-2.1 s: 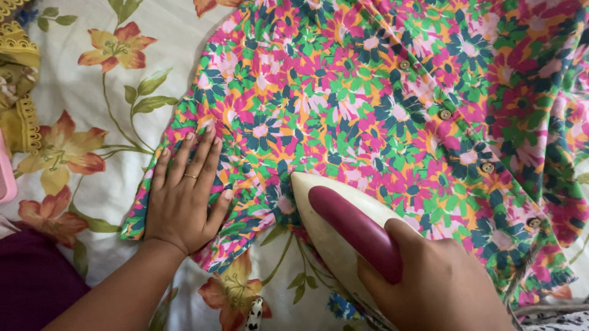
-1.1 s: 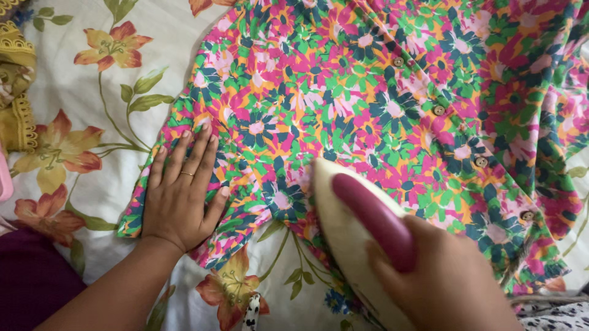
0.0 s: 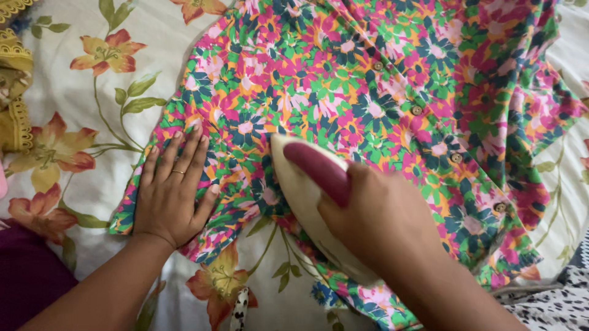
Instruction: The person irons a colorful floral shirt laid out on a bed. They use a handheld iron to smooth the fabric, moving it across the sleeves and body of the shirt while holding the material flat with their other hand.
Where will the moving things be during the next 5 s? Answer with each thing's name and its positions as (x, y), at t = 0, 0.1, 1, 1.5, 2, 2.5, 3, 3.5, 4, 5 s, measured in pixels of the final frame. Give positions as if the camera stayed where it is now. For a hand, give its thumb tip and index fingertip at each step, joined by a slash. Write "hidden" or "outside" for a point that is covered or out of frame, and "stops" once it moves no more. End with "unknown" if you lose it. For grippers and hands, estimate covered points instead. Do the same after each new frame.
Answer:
cream iron with maroon handle: (320, 195) (322, 190) (309, 207) (342, 249) (438, 196) (384, 245) (342, 259) (351, 226) (375, 224) (240, 202)
left hand: (216, 187)/(203, 137) (216, 187)/(202, 137) (215, 189)/(204, 139) (216, 186)/(204, 138) (217, 186)/(205, 137) (219, 187)/(206, 138) (218, 186)/(205, 138) (218, 184)/(205, 136) (167, 213)/(168, 182) (138, 216)/(121, 209)
right hand: (331, 200)/(352, 195) (326, 188)/(347, 182) (317, 208)/(331, 196) (362, 267)/(380, 252) (440, 190)/(465, 187) (401, 266)/(404, 240) (363, 287)/(374, 267) (367, 235)/(380, 217) (383, 235)/(390, 206) (245, 209)/(264, 191)

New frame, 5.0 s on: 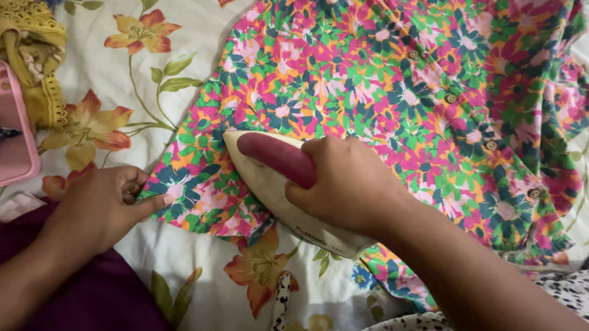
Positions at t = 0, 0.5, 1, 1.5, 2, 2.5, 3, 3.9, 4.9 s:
cream iron with maroon handle: (285, 184) (272, 197) (263, 209) (250, 161) (226, 181) (245, 207) (235, 219) (225, 235) (370, 180)
colorful floral shirt: (394, 118) (393, 118) (389, 120) (388, 134) (390, 123) (386, 117) (384, 121) (385, 123) (389, 116)
left hand: (168, 201)/(149, 195) (167, 198)/(148, 186) (158, 203)/(145, 185) (159, 207)/(148, 184) (150, 203)/(145, 179) (149, 204)/(147, 180) (143, 206)/(147, 182) (127, 201)/(140, 186) (127, 188)/(119, 189)
right hand: (293, 190)/(307, 175) (287, 203)/(303, 194) (274, 219)/(295, 209) (253, 156)/(277, 143) (235, 186)/(254, 170) (265, 222)/(274, 204) (259, 239)/(268, 220) (237, 274)/(254, 246) (377, 182)/(387, 169)

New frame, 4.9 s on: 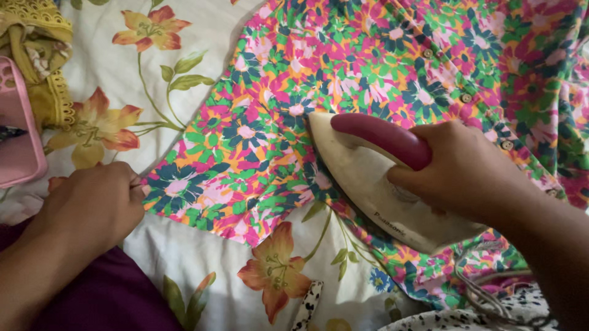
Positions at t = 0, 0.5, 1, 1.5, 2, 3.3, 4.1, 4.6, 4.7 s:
cream iron with maroon handle: (385, 177) (360, 168) (322, 151) (294, 214) (305, 161) (261, 146) (245, 185) (224, 210) (217, 201)
colorful floral shirt: (407, 112) (412, 91) (412, 91) (412, 91) (413, 116) (400, 117) stops
left hand: (134, 190)/(126, 191) (257, 293)/(274, 232) (234, 314)/(282, 266) (190, 186)/(178, 165) (185, 199)/(174, 183) (154, 207)/(162, 195) (134, 214)/(147, 203) (117, 201)/(116, 207) (115, 203)/(115, 208)
right hand: (393, 179)/(400, 166) (375, 171)/(381, 156) (337, 154)/(331, 127) (336, 227)/(324, 210) (320, 158)/(337, 147) (272, 130)/(291, 131) (264, 191)/(270, 173) (246, 226)/(257, 211) (236, 216)/(253, 207)

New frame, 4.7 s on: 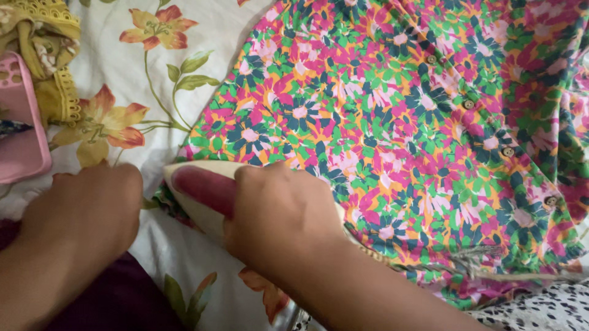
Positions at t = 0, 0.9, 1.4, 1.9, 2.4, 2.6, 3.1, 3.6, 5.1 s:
cream iron with maroon handle: (221, 202) (356, 148) (399, 164) (358, 144) (467, 156) (477, 185) (440, 235) (376, 201) (428, 193)
colorful floral shirt: (410, 124) (414, 90) (418, 97) (417, 83) (404, 121) (411, 123) (414, 125) (416, 127) (432, 123)
left hand: (117, 201)/(117, 205) (158, 197)/(135, 201) (161, 201)/(133, 208) (155, 199)/(136, 207) (151, 198)/(134, 205) (149, 192)/(131, 200) (148, 187)/(127, 198) (145, 197)/(128, 198) (239, 213)/(229, 158)
right hand: (240, 218)/(256, 209) (368, 138)/(388, 134) (409, 164)/(418, 163) (375, 135)/(391, 124) (479, 144)/(495, 152) (488, 182)/(506, 183) (469, 255)/(466, 219) (397, 206)/(410, 192) (442, 190)/(462, 184)

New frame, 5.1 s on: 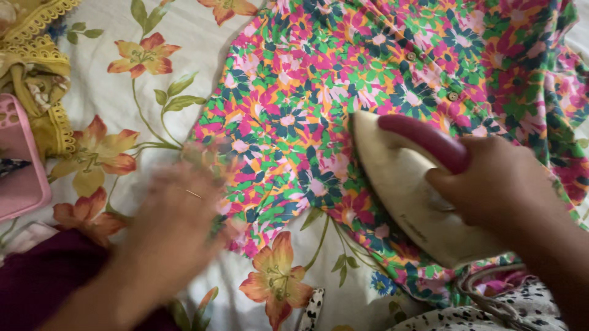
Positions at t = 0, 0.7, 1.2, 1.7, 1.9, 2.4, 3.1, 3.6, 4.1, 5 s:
cream iron with maroon handle: (419, 184) (366, 209) (402, 169) (446, 212) (440, 213) (399, 197) (397, 142) (387, 189) (354, 136) (436, 173)
left hand: (232, 223)/(218, 171) (258, 251)/(251, 179) (267, 243)/(259, 198) (276, 171)/(258, 139) (278, 164)/(257, 128) (278, 193)/(254, 155) (286, 180)/(264, 140) (276, 164)/(254, 125) stops
right hand: (432, 180)/(452, 171) (386, 218)/(393, 194) (414, 165)/(428, 154) (472, 221)/(478, 209) (469, 227)/(475, 213) (420, 221)/(433, 211) (407, 142)/(424, 136) (382, 173)/(414, 183) (344, 114)/(372, 129) (430, 151)/(459, 167)

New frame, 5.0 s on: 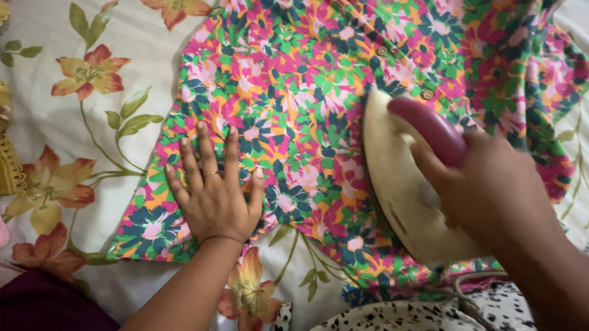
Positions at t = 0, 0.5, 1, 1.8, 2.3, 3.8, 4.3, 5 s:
cream iron with maroon handle: (419, 173) (377, 198) (391, 149) (379, 119) (309, 184) (380, 110) (346, 77) (339, 78)
right hand: (411, 151)/(443, 164) (377, 192)/(411, 189) (385, 131)/(422, 140) (365, 93)/(393, 114) (306, 186)/(340, 180) (369, 78)/(400, 97) (331, 51)/(361, 59) (323, 45)/(366, 52)

